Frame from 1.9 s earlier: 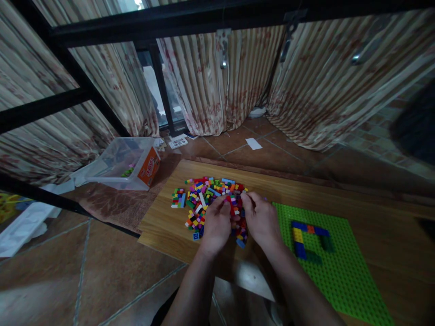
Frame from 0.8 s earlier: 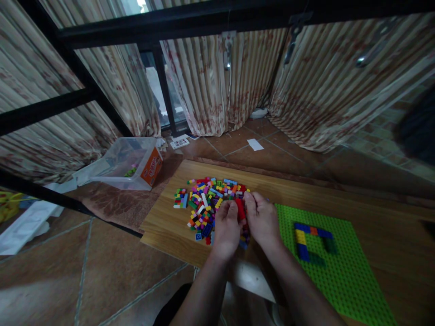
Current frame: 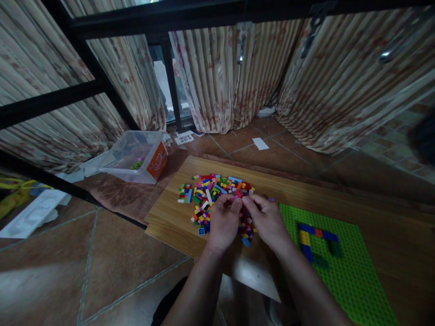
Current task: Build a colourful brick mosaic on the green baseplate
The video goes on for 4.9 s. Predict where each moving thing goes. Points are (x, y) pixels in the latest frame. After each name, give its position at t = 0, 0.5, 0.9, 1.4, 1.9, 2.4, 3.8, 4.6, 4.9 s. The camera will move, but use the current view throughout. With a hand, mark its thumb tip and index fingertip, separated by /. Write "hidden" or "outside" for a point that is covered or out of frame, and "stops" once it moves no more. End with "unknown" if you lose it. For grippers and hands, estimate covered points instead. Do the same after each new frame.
red brick: (239, 195) (253, 191) (274, 193) (265, 198) (258, 196) hidden hidden hidden hidden
small purple brick: hidden hidden hidden hidden hidden hidden (243, 199) (242, 196) (231, 196)
left hand: (242, 198)/(241, 202) (235, 199)/(236, 203) (227, 205)/(229, 205) (226, 196)/(228, 196) (233, 199)/(235, 197) (235, 199)/(238, 198) (241, 192)/(245, 201) (236, 194)/(238, 195) (237, 199)/(235, 192)
right hand: (243, 198)/(239, 205) (255, 194)/(254, 203) (279, 195)/(277, 198) (270, 200)/(268, 205) (263, 199)/(259, 201) (266, 208)/(261, 197) (244, 203)/(237, 193) (246, 193)/(238, 189) (238, 200)/(233, 190)

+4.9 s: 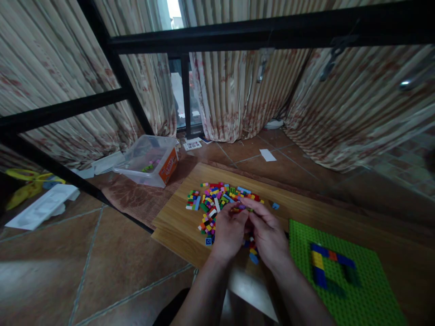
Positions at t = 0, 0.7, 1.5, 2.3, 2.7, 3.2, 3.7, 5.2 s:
left hand: (248, 211)/(245, 203) (245, 210)/(245, 208) (238, 207)/(244, 205) (227, 202)/(229, 200) (233, 205)/(236, 206) (250, 213)/(254, 217) (255, 214)/(250, 212) (256, 212)/(258, 217)
right hand: (248, 211)/(243, 200) (245, 215)/(242, 208) (251, 214)/(246, 210) (251, 259)/(253, 254) (246, 239)/(244, 240) (265, 218)/(261, 220) (260, 216)/(258, 211) (260, 212)/(253, 216)

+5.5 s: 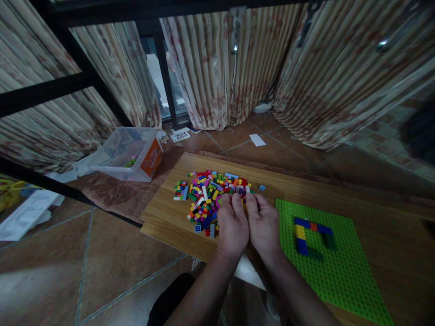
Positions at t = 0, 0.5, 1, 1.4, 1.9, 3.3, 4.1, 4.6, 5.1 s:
left hand: (236, 194)/(242, 203) (230, 191)/(235, 201) (232, 189)/(235, 200) (232, 192)/(236, 202) (222, 184)/(228, 198) (230, 200)/(238, 199) (187, 202)/(188, 194) (192, 200)/(191, 196) (242, 206)/(236, 202)
right hand: (247, 194)/(241, 202) (240, 196)/(235, 200) (241, 196)/(240, 202) (238, 197)/(236, 201) (239, 199)/(236, 196) (237, 204)/(233, 198) (237, 204)/(236, 199) (241, 200)/(236, 197) (250, 199)/(244, 193)

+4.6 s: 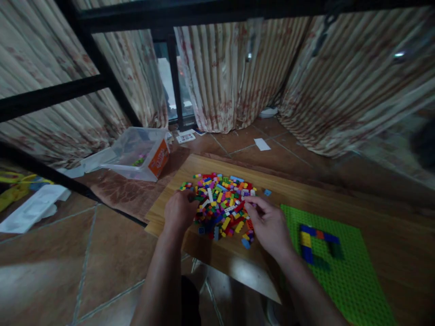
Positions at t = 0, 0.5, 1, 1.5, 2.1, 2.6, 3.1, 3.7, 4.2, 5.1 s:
dark green brick: hidden (245, 204) (272, 214) (271, 215) (267, 209) stops
dark blue brick: hidden hidden hidden hidden hidden hidden hidden hidden (315, 219) (346, 266)
left hand: (198, 201)/(197, 197) (250, 210)/(243, 205) (273, 215)/(273, 208) (243, 209)/(250, 206) (221, 193)/(223, 191) (188, 182)/(186, 180) (180, 183)/(178, 180) (183, 181)/(181, 180) (240, 190)/(238, 187) (330, 268)/(348, 252)
right hand: (248, 204)/(243, 201) (259, 203)/(252, 197) (286, 219)/(280, 215) (282, 219)/(277, 216) (276, 215)/(276, 220) (259, 218)/(255, 216) (208, 237)/(210, 224) (211, 227)/(211, 222) (324, 225)/(316, 219) (363, 270)/(353, 270)

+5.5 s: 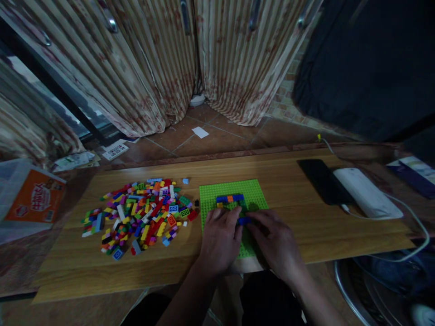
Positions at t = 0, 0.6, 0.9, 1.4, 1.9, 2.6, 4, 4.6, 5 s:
left hand: (239, 226)/(242, 209) (237, 227)/(240, 207) (237, 226)/(240, 206) (237, 226)/(243, 207) (237, 220)/(242, 207) (237, 222)/(245, 210) (239, 221)/(244, 210) (234, 217)/(240, 207) (211, 209)/(216, 203)
right hand: (251, 223)/(245, 215) (250, 222)/(240, 221) (250, 223)/(242, 225) (249, 222)/(243, 224) (250, 223)/(243, 225) (249, 223)/(244, 224) (249, 223)/(244, 226) (250, 223)/(246, 218) (247, 220)/(247, 226)

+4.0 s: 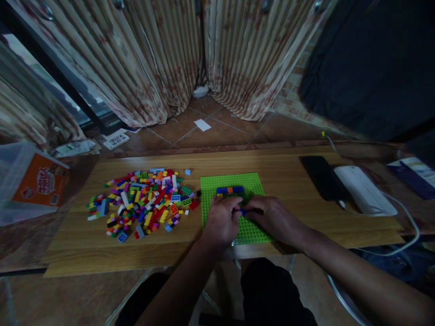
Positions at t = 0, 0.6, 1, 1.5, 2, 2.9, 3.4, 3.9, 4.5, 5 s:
small light blue brick: (188, 171) (188, 171) (188, 171) (188, 171) (188, 171) (188, 171) (239, 173) (248, 204) stops
left hand: (238, 212)/(244, 202) (234, 208)/(240, 198) (212, 199)/(217, 194) (213, 207)/(220, 204) (235, 233)/(242, 231) (237, 227)/(241, 228) (201, 202)/(211, 203) (217, 202)/(222, 202) (237, 217)/(241, 210) (240, 220)/(243, 210)

